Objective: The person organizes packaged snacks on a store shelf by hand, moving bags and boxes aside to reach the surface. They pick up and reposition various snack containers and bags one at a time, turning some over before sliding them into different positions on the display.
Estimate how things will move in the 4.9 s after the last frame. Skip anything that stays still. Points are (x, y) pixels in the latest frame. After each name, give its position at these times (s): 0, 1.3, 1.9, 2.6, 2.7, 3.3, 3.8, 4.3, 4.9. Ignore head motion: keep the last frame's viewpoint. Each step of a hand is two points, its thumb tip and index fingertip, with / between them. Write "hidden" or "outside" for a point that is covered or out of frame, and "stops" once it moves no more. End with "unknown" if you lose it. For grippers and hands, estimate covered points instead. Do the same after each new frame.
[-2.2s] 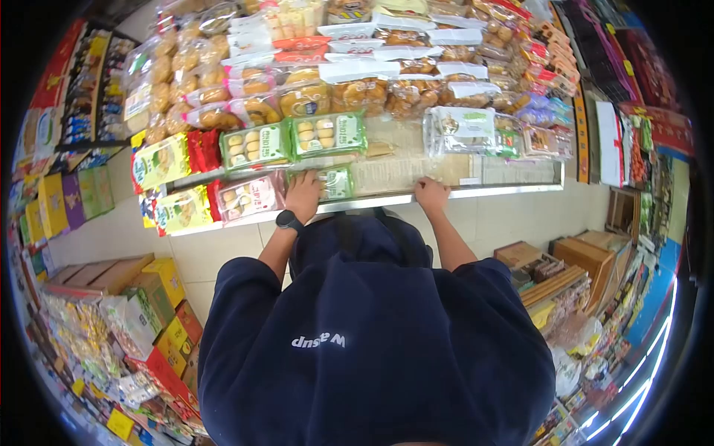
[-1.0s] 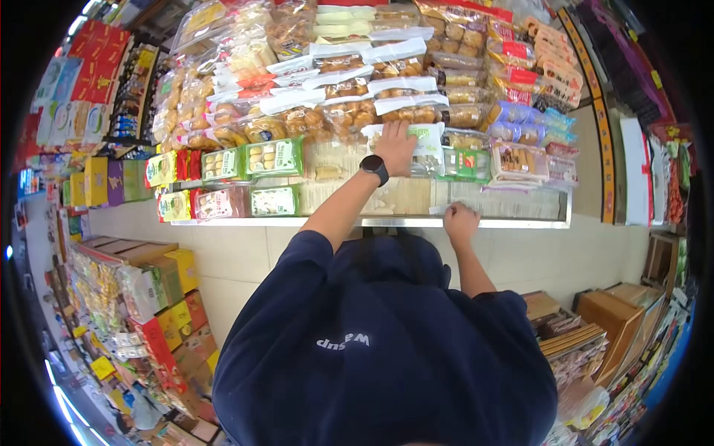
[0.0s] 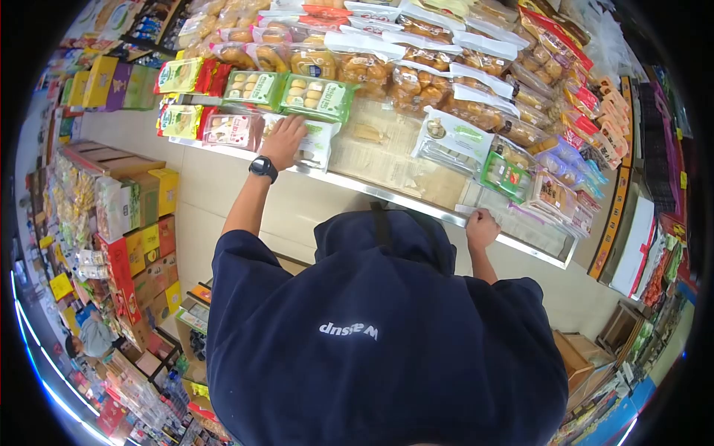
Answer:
white snack bag with green lettering: (452, 143) (442, 150) (295, 141) stops
white snack bag with green lettering: hidden hidden (452, 146) (452, 146) (451, 146) (434, 149) (384, 125) (394, 123) (394, 123)
bright green snack tray with red label: (505, 176) (505, 176) (505, 176) (505, 176) (505, 176) (505, 176) (505, 176) (505, 176) (456, 153)
left hand: (291, 149)/(303, 131) (423, 172)/(442, 146) (282, 153)/(298, 135) (433, 171)/(441, 151) (444, 167)/(456, 146) (418, 167)/(437, 143) (365, 129)/(384, 116) (486, 182)/(494, 165) (445, 164)/(465, 149)

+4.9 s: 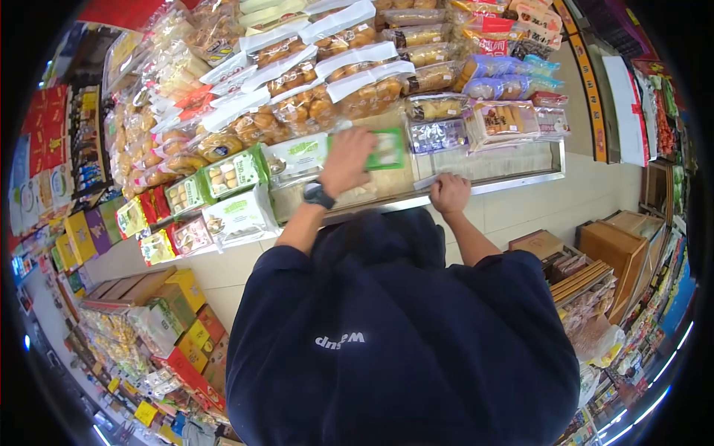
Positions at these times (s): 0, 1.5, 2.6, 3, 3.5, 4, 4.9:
bright green snack tray with red label: (369, 151) (298, 156) stops
purple-label clear snack box: (436, 136) (370, 182) (312, 198) hidden hidden hidden hidden
purple-label clear snack box: hidden (437, 134) (425, 143) (310, 204) (308, 202) (309, 201) hidden
purple-label clear snack box: hidden hidden hidden (428, 140) (428, 140) (431, 134) (303, 204)
left hand: (366, 167)/(373, 143) (349, 198)/(355, 181) (309, 216)/(297, 205) (294, 207)/(283, 200) (297, 211)/(280, 200) (297, 212)/(282, 200) (292, 207)/(274, 200)
right hand: (437, 181)/(440, 182) (436, 182)/(438, 181) (424, 159)/(419, 139) (319, 220)/(310, 200) (326, 209)/(318, 196) (437, 147)/(430, 130) (323, 216)/(308, 202)

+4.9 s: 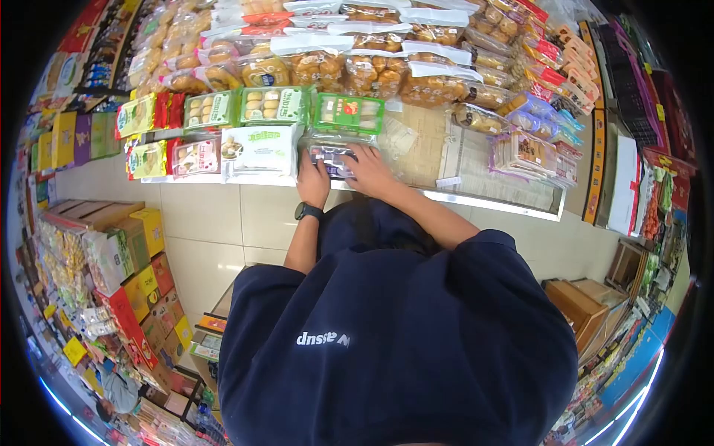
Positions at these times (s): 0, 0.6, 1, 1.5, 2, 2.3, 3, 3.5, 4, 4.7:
dark red-label clear snack box: (566, 169) (566, 169) (560, 169) (522, 196) (334, 158) (334, 159) (334, 157) (334, 157) (334, 157) hidden
dark red-label clear snack box: hidden hidden hidden (566, 172) (566, 172) (566, 172) (568, 172) (564, 177) (408, 165) (344, 158)
left hand: (321, 160)/(304, 148) (321, 158)/(306, 147) (332, 159)/(310, 153) (347, 171)/(318, 171) (331, 185)/(310, 178) (340, 176)/(309, 173) (339, 164)/(317, 161) (337, 165)/(311, 166) (322, 181)/(320, 188) (319, 183)/(318, 182)
right hand: (351, 178)/(343, 158) (539, 193)/(545, 182) (564, 175)/(564, 157) (522, 211)/(522, 185) (339, 183)/(333, 148) (349, 180)/(342, 146) (553, 189)/(557, 178) (557, 190)/(566, 176) (409, 188)/(410, 151) (367, 164)/(375, 133)

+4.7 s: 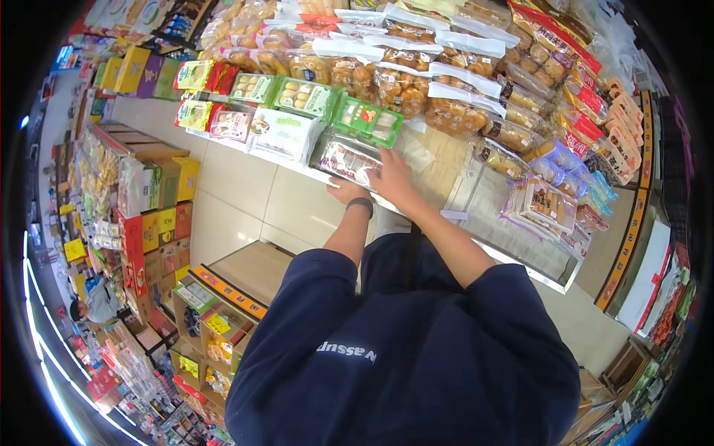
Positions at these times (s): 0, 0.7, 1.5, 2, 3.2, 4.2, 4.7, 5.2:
dark red-label clear snack box: (577, 240) (577, 240) (576, 241) (572, 245) (430, 151) (428, 151) (428, 151) hidden
dark red-label clear snack box: hidden hidden hidden hidden (577, 243) (577, 240) (529, 261) (435, 148)
right hand: (369, 171)/(386, 145) (364, 165)/(360, 169) (573, 252)/(585, 231) (568, 259)/(578, 240) (428, 164)/(435, 137) (568, 246)/(575, 228) (524, 273)/(536, 254) (434, 163)/(439, 132)

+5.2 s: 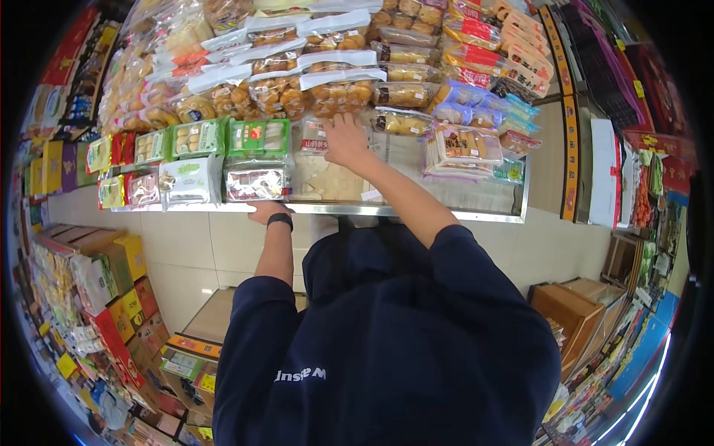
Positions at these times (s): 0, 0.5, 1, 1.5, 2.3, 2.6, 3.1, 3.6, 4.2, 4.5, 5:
green-label clear snack box: (510, 171) (510, 171) (510, 171) (509, 173) (365, 170) (324, 138) stops
right hand: (333, 152)/(327, 120) (335, 160)/(326, 126) (496, 197)/(499, 181) (507, 186)/(509, 162) (377, 188)/(373, 155) (335, 155)/(332, 124) (335, 157)/(328, 125) (337, 162)/(335, 120) (335, 154)/(364, 140) (347, 161)/(369, 142) (442, 203)/(443, 199)

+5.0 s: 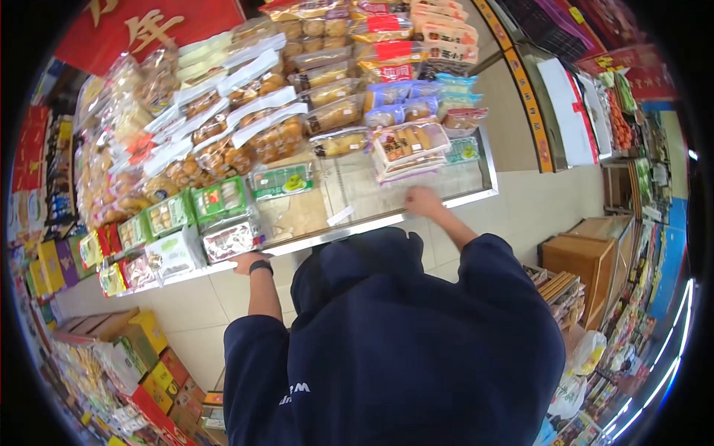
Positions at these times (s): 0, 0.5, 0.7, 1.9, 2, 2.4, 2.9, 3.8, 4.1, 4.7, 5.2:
green-label clear snack box: (462, 149) (463, 148) (461, 160) (275, 178) (276, 177) (282, 178) (282, 178) (282, 178) (282, 178) hidden hidden
green-label clear snack box: hidden hidden hidden (445, 157) (445, 157) (445, 157) (460, 152) (424, 195) (303, 203) (267, 181) (273, 181)
right hand: (408, 203)/(408, 199) (459, 161)/(453, 142) (463, 178)/(459, 152) (275, 198)/(264, 164) (276, 199)/(264, 165) (286, 222)/(270, 199) (458, 168)/(456, 153) (435, 209)/(423, 183) (319, 218)/(307, 182) (275, 197)/(262, 163) (347, 174)/(333, 139)

